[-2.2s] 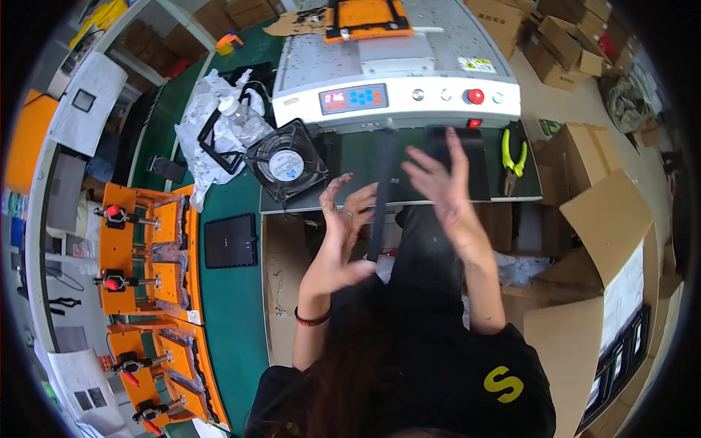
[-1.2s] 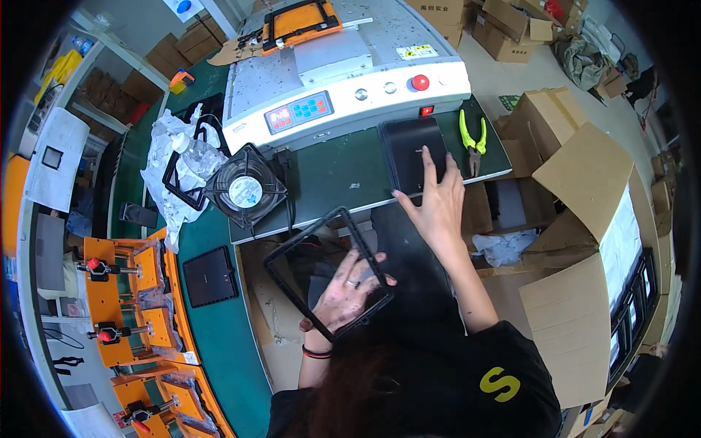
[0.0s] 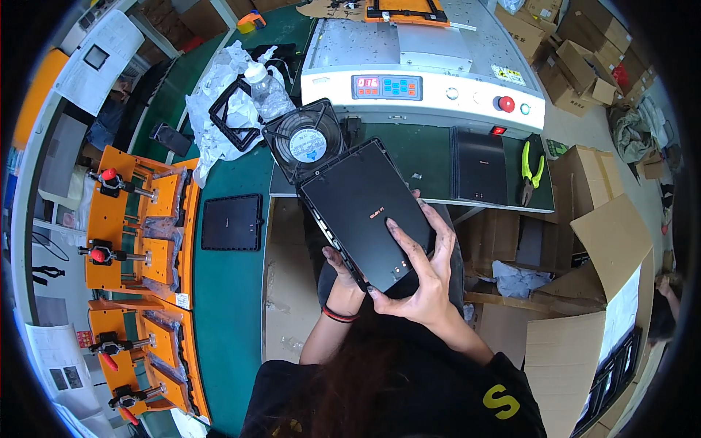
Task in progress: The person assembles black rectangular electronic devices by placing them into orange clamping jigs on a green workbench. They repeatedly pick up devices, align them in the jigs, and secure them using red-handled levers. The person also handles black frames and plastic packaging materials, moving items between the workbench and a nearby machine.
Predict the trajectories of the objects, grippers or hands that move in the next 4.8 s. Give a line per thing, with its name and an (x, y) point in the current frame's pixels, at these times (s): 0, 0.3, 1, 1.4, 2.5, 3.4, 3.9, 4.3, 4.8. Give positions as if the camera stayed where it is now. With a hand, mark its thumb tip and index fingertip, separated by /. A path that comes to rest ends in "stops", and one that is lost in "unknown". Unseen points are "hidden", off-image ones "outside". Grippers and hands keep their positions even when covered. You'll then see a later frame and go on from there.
black rectangular plastic frame: (366, 217) (366, 219) (373, 236) (334, 229) (220, 325) (211, 317) (204, 317) (205, 330) (187, 348)
black tablet back panel: (369, 217) (368, 219) (373, 236) (333, 229) (219, 326) (209, 319) (201, 319) (201, 331) (178, 353)
black framed tablet shell: hidden hidden hidden hidden hidden (182, 346) (181, 350) (221, 361) (227, 361)
red-handled clamp lever: (108, 360) (108, 360) (108, 360) (108, 360) (75, 355) (80, 335) stops
left hand: (310, 252)/(386, 183) (314, 252)/(385, 185) (311, 243)/(377, 207) (307, 244)/(305, 232) (75, 336)/(62, 355) (190, 347)/(181, 345) (190, 356)/(179, 347) (258, 377)/(247, 368) (243, 397)/(220, 395)

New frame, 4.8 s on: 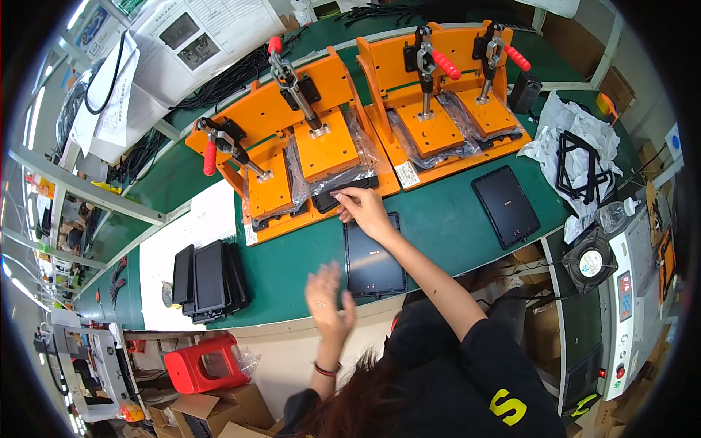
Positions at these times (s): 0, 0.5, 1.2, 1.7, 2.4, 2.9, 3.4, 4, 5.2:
black framed tablet shell: (373, 256) (373, 256) (373, 256) (373, 256) (379, 252) (440, 234) (517, 222) (549, 237) (497, 207)
red-handled clamp lever: (275, 45) (275, 45) (256, 82) (301, 98) (306, 109) stops
left hand: (341, 289)/(333, 268) (252, 97)/(247, 90) (204, 51)/(241, 29) (342, 84)/(323, 96) (377, 248)/(323, 238) (392, 238)/(465, 213) (473, 219)/(537, 210) (525, 219)/(543, 202) (497, 171)/(501, 155)
right hand: (341, 196)/(334, 194) (337, 185)/(332, 183) (354, 231)/(344, 217) (388, 258)/(385, 248) (394, 286)/(409, 261) (491, 331)/(515, 290) (506, 317)/(500, 311) (539, 290)/(532, 281) (505, 242)/(508, 241)

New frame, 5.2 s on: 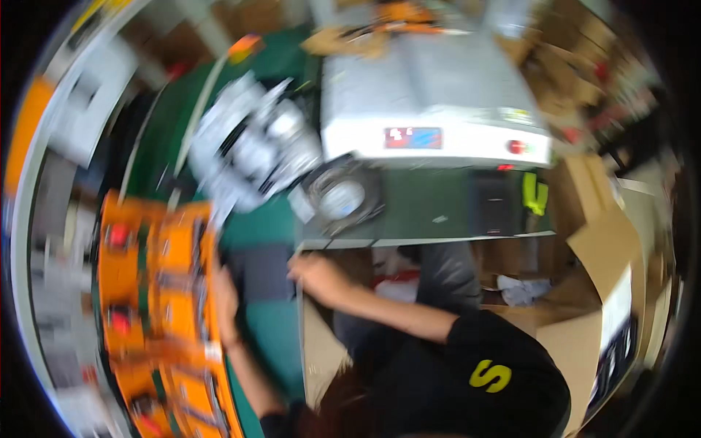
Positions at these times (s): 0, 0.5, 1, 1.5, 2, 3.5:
black framed tablet shell: (261, 273) hidden hidden hidden hidden (301, 305)
black rectangular plastic frame: hidden (631, 343) (631, 343) (623, 350) (648, 270) (419, 281)
left hand: (225, 267)/(218, 244) (261, 220)/(239, 200) (374, 227)/(363, 196) (489, 225)/(488, 209) (512, 264)/(511, 223) (403, 331)/(375, 232)
right hand: (296, 275)/(297, 270) (255, 277)/(265, 269) (531, 275)/(531, 267) (622, 327)/(627, 323) (657, 310)/(659, 304) (464, 311)/(456, 295)

